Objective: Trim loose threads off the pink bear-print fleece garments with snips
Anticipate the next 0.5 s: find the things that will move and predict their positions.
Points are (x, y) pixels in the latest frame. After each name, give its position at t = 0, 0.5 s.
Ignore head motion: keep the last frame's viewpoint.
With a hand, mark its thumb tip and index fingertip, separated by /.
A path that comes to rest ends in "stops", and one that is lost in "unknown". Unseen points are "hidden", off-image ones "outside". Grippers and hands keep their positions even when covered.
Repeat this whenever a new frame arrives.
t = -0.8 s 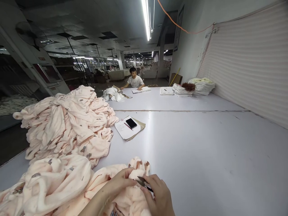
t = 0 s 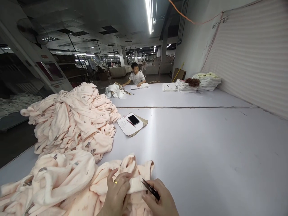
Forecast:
black thread snips: (152, 190) (148, 194)
left hand: (126, 187)/(131, 190) (126, 191)/(129, 198)

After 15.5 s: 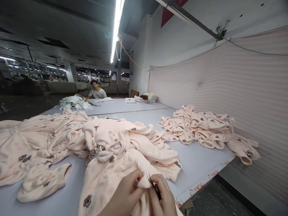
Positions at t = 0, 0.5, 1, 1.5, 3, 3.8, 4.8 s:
black thread snips: (155, 188) (152, 199) (150, 195) (152, 190) (158, 195) (176, 212) outside
pink bear-print fleece garment: (124, 165) (123, 167) (123, 168) (123, 169) (125, 169) (125, 175) (129, 183)
left hand: (144, 186)/(144, 187) (130, 184)/(125, 188) (130, 187)/(125, 190) (131, 180)/(131, 182) (131, 175)/(132, 171) outside/(154, 205) outside
right hand: (150, 186)/(147, 186) (148, 199)/(145, 190) (146, 197)/(144, 193) (147, 190)/(148, 193) (157, 194)/(155, 188) (171, 215)/(168, 209) outside

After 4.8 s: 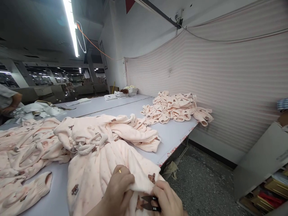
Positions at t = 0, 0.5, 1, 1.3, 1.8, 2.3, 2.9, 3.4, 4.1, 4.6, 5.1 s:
black thread snips: (151, 203) (152, 192) (152, 183) (151, 178) (149, 180) (164, 172) (162, 182) (161, 193) (150, 187) stops
left hand: (129, 185)/(134, 189) (124, 189)/(126, 196) (127, 187)/(127, 188) (131, 171)/(134, 168) (129, 169)/(135, 163) (122, 155)/(126, 151) (93, 184)/(96, 186) (134, 190)/(140, 185) (129, 179)/(132, 180) (129, 181)/(132, 185) (132, 181)/(136, 186)
right hand: (157, 197)/(152, 195) (149, 195)/(143, 187) unknown

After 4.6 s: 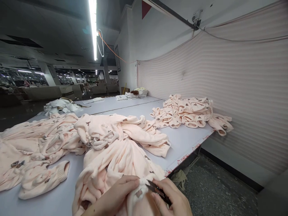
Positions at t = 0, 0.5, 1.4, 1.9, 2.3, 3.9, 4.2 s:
black thread snips: (158, 191) (158, 191) (176, 190) (177, 188) (166, 190) hidden hidden
pink bear-print fleece garment: (119, 157) (119, 158) (117, 158) (119, 159) (117, 159) (108, 156) (108, 156)
left hand: (139, 182)/(142, 186) (142, 183)/(146, 188) (130, 169)/(136, 166) (113, 173)/(107, 183) (141, 207)/(142, 197) (129, 178)/(135, 178) (128, 179)/(134, 181)
right hand: (154, 190)/(151, 182) (153, 194)/(151, 187) (166, 184)/(170, 187) (169, 185)/(167, 185) (159, 191)/(158, 189) unknown

